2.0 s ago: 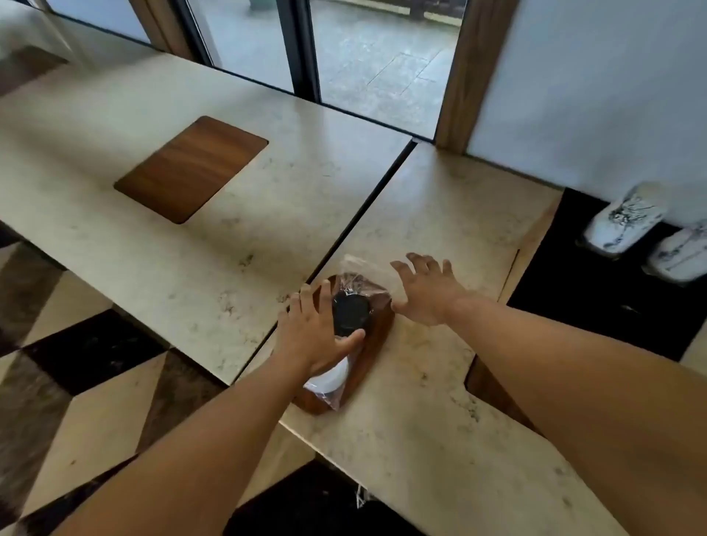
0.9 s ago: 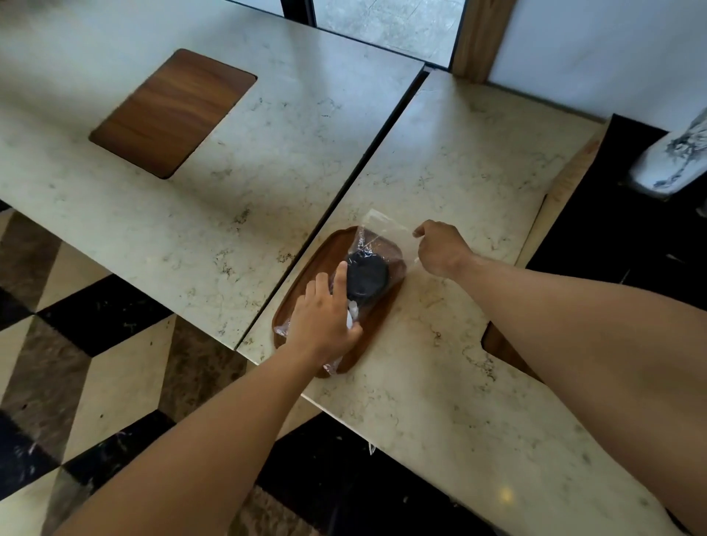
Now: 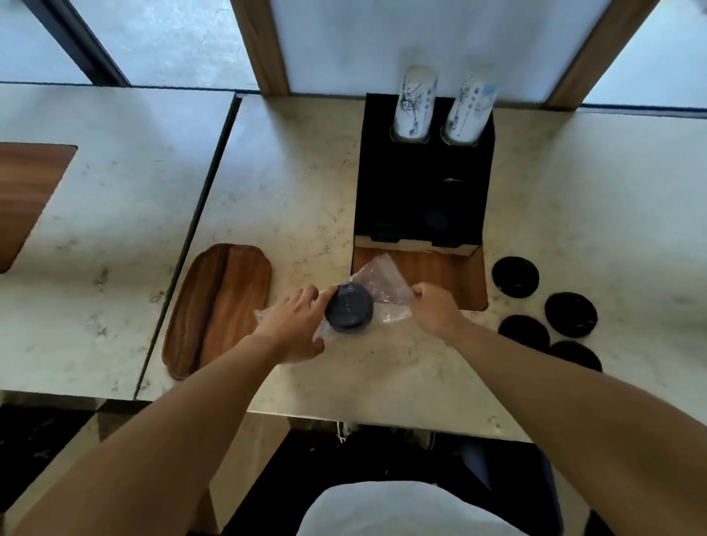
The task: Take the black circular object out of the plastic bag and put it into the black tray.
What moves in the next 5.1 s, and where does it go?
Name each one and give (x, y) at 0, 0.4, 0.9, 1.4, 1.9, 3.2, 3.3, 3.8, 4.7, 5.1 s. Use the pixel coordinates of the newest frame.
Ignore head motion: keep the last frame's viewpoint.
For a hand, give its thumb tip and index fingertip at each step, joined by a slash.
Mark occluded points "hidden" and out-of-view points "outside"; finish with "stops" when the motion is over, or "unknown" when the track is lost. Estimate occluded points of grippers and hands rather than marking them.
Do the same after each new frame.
clear plastic bag: (351, 304) (387, 322) (393, 323) (406, 325) (407, 324) (408, 326) (407, 325) (391, 328) stops
black cup lid: (349, 307) (386, 323) (403, 324) (403, 324) (403, 324) (403, 324) (403, 324) (387, 328) (392, 321) (404, 318)
left hand: (325, 345)/(332, 284) (347, 352)/(370, 299) (374, 351)/(378, 289) (418, 342)/(402, 291) (416, 339)/(400, 294) (416, 351)/(405, 291) (414, 351)/(404, 289) (389, 360)/(379, 290) (385, 357)/(373, 300) (386, 355)/(375, 295)
right hand: (405, 291)/(406, 300) (445, 338)/(440, 331) (439, 329)/(451, 319) (422, 317)/(436, 311) (433, 313)/(438, 316) (447, 313)/(439, 324) (447, 314)/(437, 321) (437, 325)/(427, 317) (394, 321)/(401, 329) (410, 319)/(410, 321)

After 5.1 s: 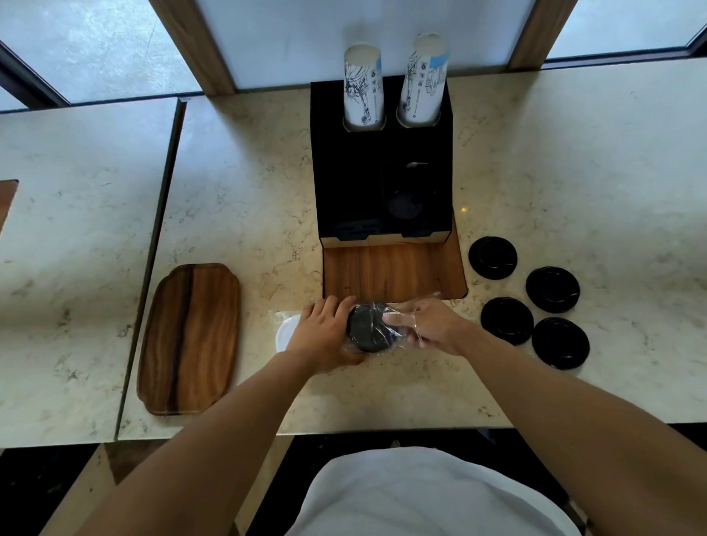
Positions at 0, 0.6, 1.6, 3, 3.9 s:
clear plastic bag: (367, 328) (361, 323) (357, 299) (370, 280) (369, 280)
black cup lid: (372, 327) (380, 323) (410, 286) (406, 191) (406, 191)
left hand: (368, 359)/(350, 297) (367, 349)/(354, 306) (352, 319)/(333, 291) (354, 304)/(338, 272) (355, 304)/(339, 273)
right hand: (386, 320)/(388, 321) (388, 309)/(396, 311) (429, 280)/(429, 282) (425, 187)/(421, 208) (423, 186)/(420, 208)

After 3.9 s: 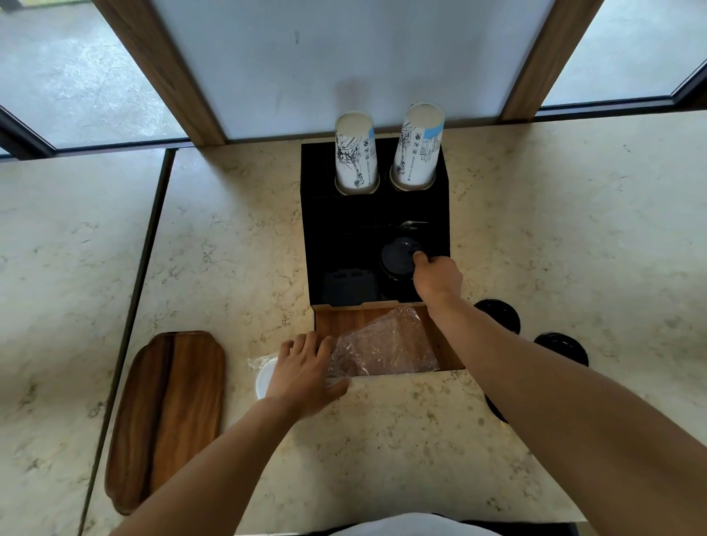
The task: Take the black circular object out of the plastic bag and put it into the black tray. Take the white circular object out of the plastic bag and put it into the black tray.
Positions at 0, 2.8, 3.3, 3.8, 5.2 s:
clear plastic bag: (365, 349) (334, 366) (342, 370) (353, 380) (339, 401)
white cup lid: (267, 379) (305, 385) (313, 390) (322, 394) (361, 383)
left hand: (350, 379)/(332, 340) (303, 437)/(266, 379) (308, 446)/(268, 382) (281, 428)/(278, 398) (317, 430)/(309, 404)

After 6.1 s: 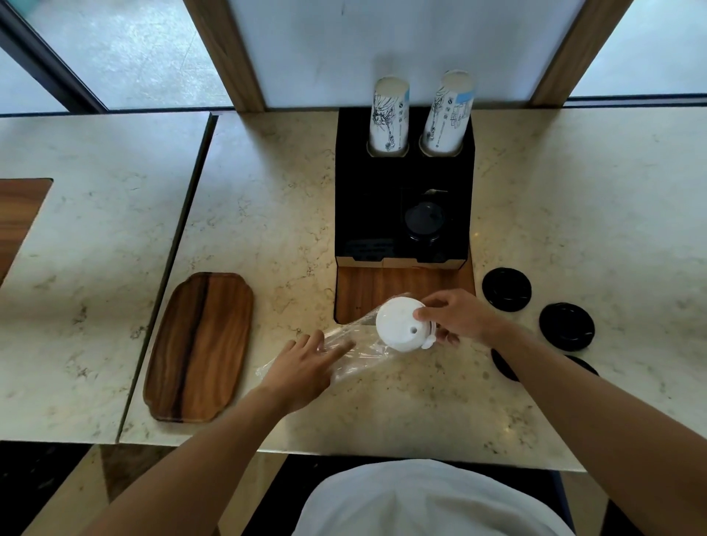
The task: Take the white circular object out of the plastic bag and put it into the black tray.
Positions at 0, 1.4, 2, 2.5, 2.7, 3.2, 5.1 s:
clear plastic bag: (351, 346) (263, 310) stops
white cup lid: (403, 324) (374, 312) (379, 251) (368, 220) (365, 220) stops
left hand: (332, 373)/(349, 337) (314, 317)/(301, 314) (356, 246)/(350, 252) (351, 225)/(351, 228) (347, 237)/(352, 241) (345, 246)/(352, 246) (353, 234)/(353, 236)
right hand: (417, 312)/(418, 313) (389, 311)/(391, 314) (397, 246)/(409, 240) (382, 222)/(396, 220) (378, 221)/(395, 220) (374, 229)/(387, 229) unknown

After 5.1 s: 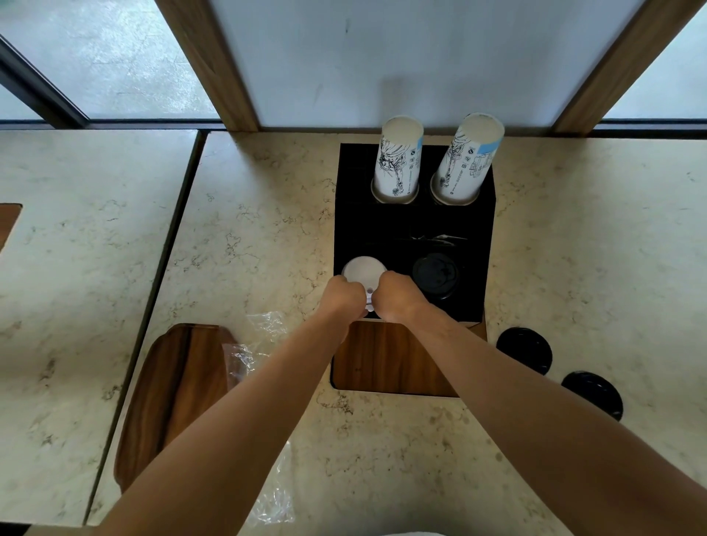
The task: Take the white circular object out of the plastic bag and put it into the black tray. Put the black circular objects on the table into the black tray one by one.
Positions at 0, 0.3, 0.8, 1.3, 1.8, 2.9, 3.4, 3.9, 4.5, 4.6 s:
left hand: (353, 291)/(353, 288) (354, 290)/(359, 288) (357, 301)/(356, 284) (359, 306)/(352, 287) (355, 299)/(355, 295) (346, 302)/(350, 293) (336, 308)/(338, 281) (352, 325)/(335, 300) (431, 381)/(425, 358) (453, 390)/(444, 366)

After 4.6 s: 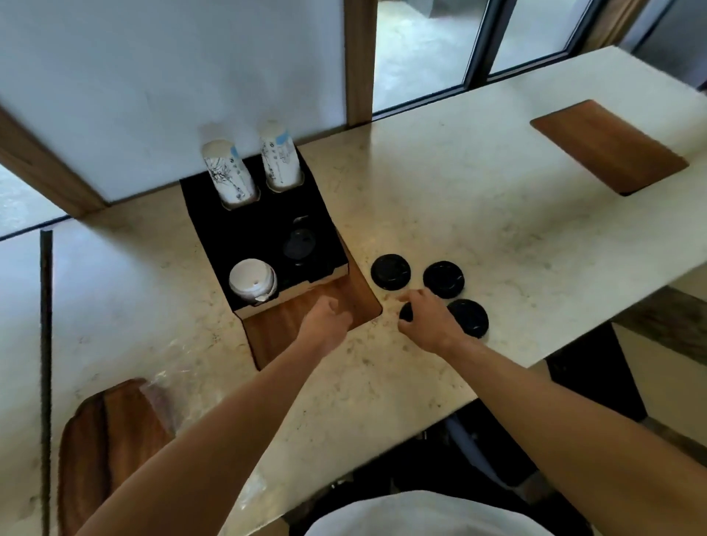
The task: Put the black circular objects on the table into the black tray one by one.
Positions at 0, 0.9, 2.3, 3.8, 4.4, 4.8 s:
black cup lid: (410, 315) (422, 289) (418, 309) (400, 298) (399, 298) (390, 296)
black cup lid: (468, 318) (468, 318) (432, 307) (393, 304) (393, 304) (385, 302)
black cup lid: (443, 279) (443, 279) (443, 279) (439, 279) (403, 293) (389, 295)
left hand: (345, 315)/(336, 305) (401, 298)/(405, 304) (403, 313)/(409, 313) (386, 298)/(383, 300) (385, 299)/(394, 298) (379, 293)/(385, 295)
right hand: (398, 322)/(400, 298) (408, 309)/(434, 283) (421, 312)/(449, 286) (443, 296)/(437, 259) (394, 291)/(417, 273) (377, 297)/(402, 274)

